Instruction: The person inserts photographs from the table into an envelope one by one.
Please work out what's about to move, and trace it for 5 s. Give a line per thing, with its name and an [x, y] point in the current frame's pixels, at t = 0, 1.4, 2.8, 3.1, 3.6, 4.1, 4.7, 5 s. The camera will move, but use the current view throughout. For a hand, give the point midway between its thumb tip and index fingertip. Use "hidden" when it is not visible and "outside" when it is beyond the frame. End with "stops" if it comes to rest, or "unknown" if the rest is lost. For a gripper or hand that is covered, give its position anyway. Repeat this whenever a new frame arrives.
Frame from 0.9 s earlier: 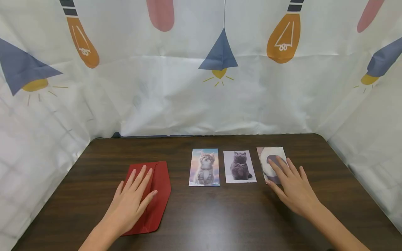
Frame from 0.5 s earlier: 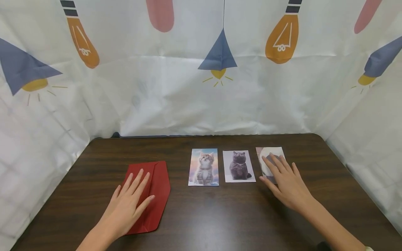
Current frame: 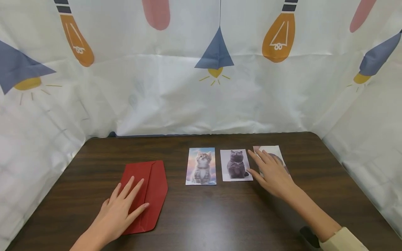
red envelope: [142, 196] [147, 197] [146, 199] [147, 199] [147, 199] [149, 198] stops
right hand: [245, 162] [223, 155] [210, 150] [209, 150] [208, 151] [208, 151] [206, 152] [206, 154]

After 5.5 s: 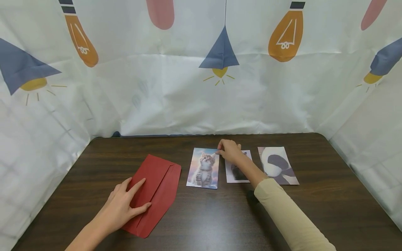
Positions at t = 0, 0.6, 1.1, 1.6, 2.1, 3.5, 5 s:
red envelope: [153, 195] [153, 194] [153, 192] [152, 191] [153, 189] [159, 178] [168, 171]
pastel tabby kitten photo: [203, 168] [204, 167] [204, 166] [204, 166] [204, 165] [204, 164] [193, 167]
left hand: [140, 195] [139, 195] [139, 193] [138, 193] [139, 191] [146, 179] [157, 172]
right hand: [211, 152] [210, 149] [209, 147] [210, 147] [211, 146] [211, 143] [201, 147]

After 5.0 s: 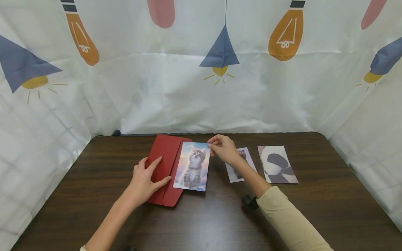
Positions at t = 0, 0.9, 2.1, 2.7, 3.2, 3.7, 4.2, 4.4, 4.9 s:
red envelope: [168, 169] [173, 167] [179, 165] [180, 163] [182, 163] stops
left hand: [157, 171] [162, 168] [167, 165] [169, 164] [171, 163] stops
right hand: [201, 145] [198, 146] [193, 146] [190, 146] [189, 147] stops

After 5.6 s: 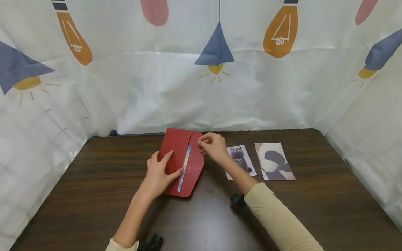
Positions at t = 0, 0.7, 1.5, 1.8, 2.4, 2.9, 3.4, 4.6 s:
right hand: [191, 143] [203, 140] [211, 140] [213, 140] [217, 140] [222, 141] [225, 140] [235, 144]

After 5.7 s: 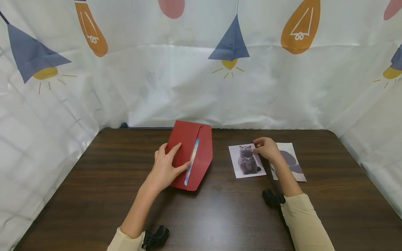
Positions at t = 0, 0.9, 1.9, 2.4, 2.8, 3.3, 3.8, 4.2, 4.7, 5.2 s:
dark gray cat photo: [247, 160] [246, 161] [241, 161] [239, 160] [240, 158] [240, 156] [239, 156] [237, 155] [234, 156] [228, 158]
right hand: [248, 148] [249, 147] [249, 146] [250, 145] [250, 143] [251, 141] [251, 140] [249, 139] [246, 139] [240, 141]

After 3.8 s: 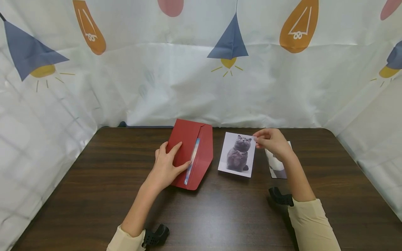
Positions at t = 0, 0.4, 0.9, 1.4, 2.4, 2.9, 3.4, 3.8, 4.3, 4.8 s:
red envelope: [188, 153] [189, 154] [191, 154] [191, 154] [194, 155] [196, 155] stops
pastel tabby kitten photo: [192, 160] [193, 161] [194, 161] [195, 161] [197, 162] [192, 181] [192, 182] stops
dark gray cat photo: [237, 154] [236, 153] [233, 154] [227, 157] [218, 160] [213, 160] [210, 161] [209, 161] [207, 163] [206, 164]
right hand: [249, 138] [248, 138] [245, 138] [238, 139] [228, 142] [226, 143] [222, 144] [221, 146] [219, 146] [217, 147]

